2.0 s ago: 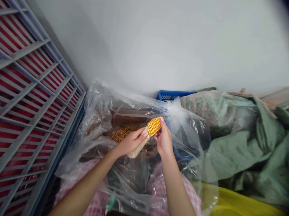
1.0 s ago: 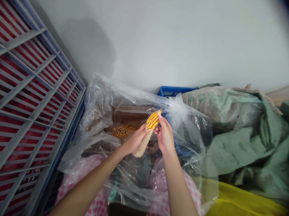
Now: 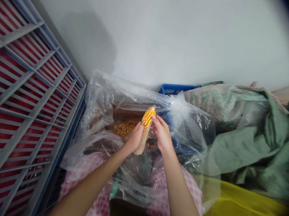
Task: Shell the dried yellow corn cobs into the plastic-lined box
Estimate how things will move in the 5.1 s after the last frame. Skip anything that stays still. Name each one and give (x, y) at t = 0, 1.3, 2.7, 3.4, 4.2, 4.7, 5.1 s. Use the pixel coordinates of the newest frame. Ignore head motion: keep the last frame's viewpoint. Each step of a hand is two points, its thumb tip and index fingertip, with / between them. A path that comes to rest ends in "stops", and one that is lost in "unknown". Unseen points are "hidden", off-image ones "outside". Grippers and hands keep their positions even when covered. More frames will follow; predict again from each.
partly shelled yellow corn cob: (145, 130) (139, 125) stops
left hand: (143, 124)/(148, 124) (139, 118)/(142, 119) (135, 116)/(139, 120) (136, 117)/(140, 120) (138, 117)/(139, 121) (138, 116)/(140, 121) (141, 119)/(142, 121)
right hand: (153, 117)/(152, 115) (142, 125)/(142, 118) (144, 122)/(143, 119) (143, 124)/(143, 121) (144, 122)/(142, 122) stops

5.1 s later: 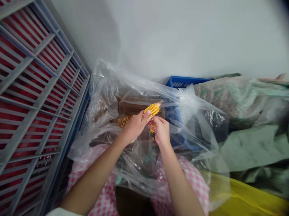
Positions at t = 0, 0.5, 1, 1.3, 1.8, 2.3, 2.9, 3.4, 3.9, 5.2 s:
right hand: (152, 118)/(150, 118) (152, 116)/(150, 118) (153, 115)/(149, 117) (155, 116)/(150, 117) (154, 116)/(151, 116) (152, 116)/(151, 114) (153, 114)/(151, 115) (149, 116)/(148, 113) (153, 114)/(152, 112) (149, 120)/(153, 114)

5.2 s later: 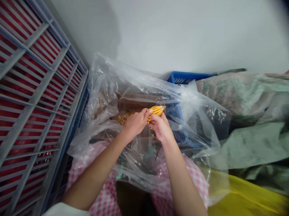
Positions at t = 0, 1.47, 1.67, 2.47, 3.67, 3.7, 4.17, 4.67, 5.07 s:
partly shelled yellow corn cob: (146, 117) (156, 123) (156, 125) (155, 125) (156, 128) (156, 127) (150, 119) (156, 121) (157, 126)
left hand: (150, 111)/(148, 114) (158, 121)/(156, 113) (155, 119)/(157, 113) (156, 119)/(156, 116) unknown

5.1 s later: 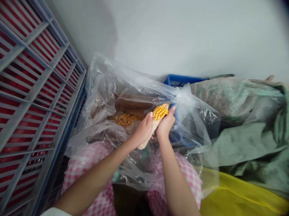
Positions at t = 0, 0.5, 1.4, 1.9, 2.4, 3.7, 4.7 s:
partly shelled yellow corn cob: (154, 125) (152, 118) (150, 124) (152, 120) (151, 120) (151, 117) (154, 116)
left hand: (151, 113)/(156, 119) (155, 121)/(152, 115) (149, 109)/(156, 120) (157, 122)/(153, 120) (154, 119)/(152, 120) (152, 107)/(155, 112) (154, 110)/(156, 114)

